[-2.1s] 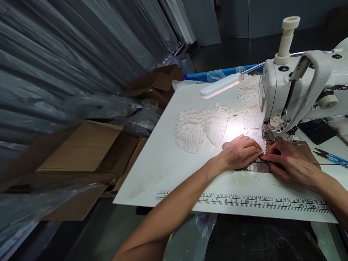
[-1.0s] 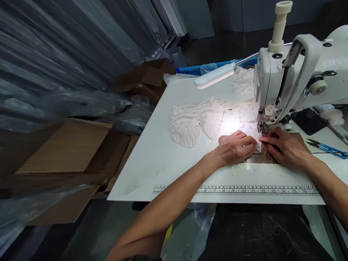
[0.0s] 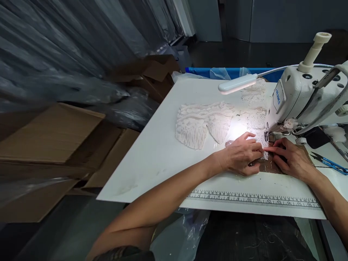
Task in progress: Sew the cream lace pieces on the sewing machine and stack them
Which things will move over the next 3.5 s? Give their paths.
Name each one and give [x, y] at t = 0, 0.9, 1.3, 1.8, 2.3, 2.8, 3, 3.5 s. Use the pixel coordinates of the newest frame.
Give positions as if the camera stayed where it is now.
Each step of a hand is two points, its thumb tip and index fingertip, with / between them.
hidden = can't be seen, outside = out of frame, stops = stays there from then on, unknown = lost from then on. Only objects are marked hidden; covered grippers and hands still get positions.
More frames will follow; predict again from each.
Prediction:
cream fringed lace piece: [256, 130] [253, 123] [252, 122] [252, 121] [251, 121] [255, 122] [258, 114] [256, 114]
left hand: [260, 162]/[260, 160] [261, 159]/[263, 148] [261, 157]/[263, 146] [264, 155]/[264, 141] [262, 155]/[265, 138] [264, 121]/[265, 113] [267, 108]/[266, 102] [259, 124]/[259, 108]
right hand: [274, 153]/[263, 149] [274, 152]/[264, 145] [272, 151]/[265, 144] [280, 146]/[274, 147] [279, 146]/[276, 146] [281, 149]/[275, 143] [280, 150]/[273, 143] [280, 152]/[273, 145]

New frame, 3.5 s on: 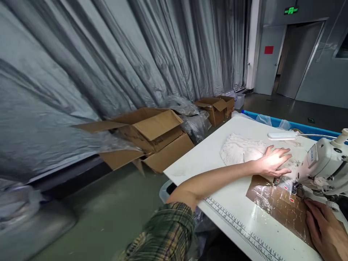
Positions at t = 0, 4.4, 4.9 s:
cream fringed lace piece: [288, 161] [279, 195] [263, 162]
left hand: [289, 171]/[292, 156] [281, 176]/[274, 174] [264, 154]/[263, 148]
right hand: [308, 212]/[301, 200] [292, 222]/[290, 196] [269, 166]/[267, 167]

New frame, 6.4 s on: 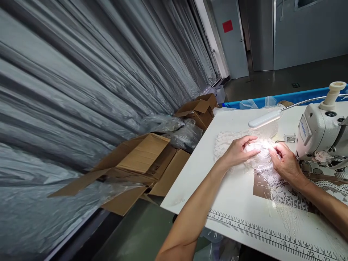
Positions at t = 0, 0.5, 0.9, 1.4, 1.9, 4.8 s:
cream fringed lace piece: [261, 154] [261, 150] [261, 149] [254, 147] [276, 154] [290, 124]
left hand: [257, 149]/[257, 140] [254, 139]/[253, 135] [250, 136]/[251, 132] [245, 131]/[241, 125] [272, 148]/[276, 148] [290, 133]/[290, 132]
right hand: [270, 148]/[272, 154] [269, 158]/[267, 148] [270, 159]/[267, 148] [263, 182]/[252, 167] [325, 181]/[317, 177] [340, 173]/[328, 169]

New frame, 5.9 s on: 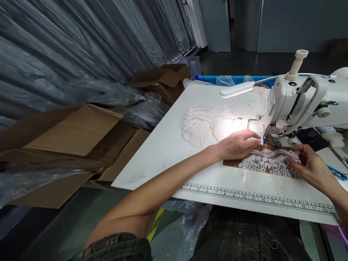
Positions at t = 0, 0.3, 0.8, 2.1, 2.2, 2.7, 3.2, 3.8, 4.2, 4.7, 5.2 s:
cream fringed lace piece: [268, 162] [260, 159] [252, 160] [250, 161] [250, 159] [250, 160] [254, 163] [255, 157] [255, 157] [256, 156] [258, 154]
left hand: [258, 146]/[261, 147] [259, 147]/[258, 150] [252, 154]/[250, 139] [250, 153]/[246, 140] [250, 154]/[247, 140] [249, 153]/[246, 139] [262, 158]/[260, 152] [260, 151]/[260, 142] [259, 151]/[260, 143] [259, 150]/[260, 143] [261, 151]/[259, 150]
right hand: [284, 156]/[290, 150] [265, 149]/[265, 143] [269, 158]/[262, 151] [271, 164]/[261, 159] [271, 163]/[261, 159] [271, 164]/[261, 159] [271, 164]/[261, 159] [271, 158]/[259, 151] [271, 157]/[258, 149] [270, 157]/[261, 152] [270, 157]/[262, 152]

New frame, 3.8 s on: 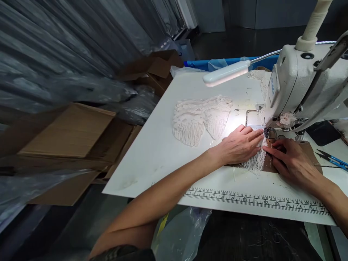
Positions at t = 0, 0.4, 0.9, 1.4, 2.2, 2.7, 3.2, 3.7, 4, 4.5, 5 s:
cream fringed lace piece: [256, 154] [256, 154] [256, 154] [259, 151] [261, 146] [258, 139] [260, 141] [258, 144] [259, 144] [260, 141] [260, 141]
left hand: [261, 148]/[261, 137] [261, 148]/[262, 138] [260, 147]/[261, 138] [263, 149]/[260, 147] [263, 145]/[261, 137] [259, 132]/[261, 127] [259, 155]/[256, 152] [263, 157]/[261, 150] [259, 142]/[260, 143] [261, 154]/[259, 155] [262, 154]/[260, 157]
right hand: [274, 155]/[260, 147] [274, 155]/[259, 146] [273, 155]/[262, 148] [273, 155]/[264, 149] [271, 150]/[263, 142] [274, 153]/[263, 144] [285, 155]/[272, 149] [267, 155]/[267, 159] [272, 154]/[263, 147] [274, 167]/[262, 159] [281, 147]/[269, 142]

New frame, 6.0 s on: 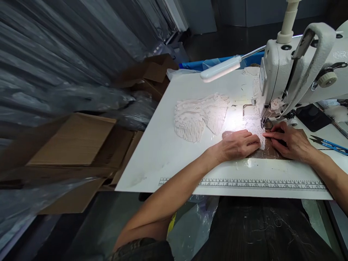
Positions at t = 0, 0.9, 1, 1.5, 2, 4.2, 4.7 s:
cream fringed lace piece: [254, 131] [255, 126] [254, 125] [251, 119] [250, 117] [252, 111] [252, 111]
left hand: [256, 142]/[256, 146] [255, 149]/[256, 146] [256, 148]/[256, 145] [257, 147]/[256, 141] [258, 144]/[258, 134] [180, 107]/[182, 105] [180, 111]/[184, 115]

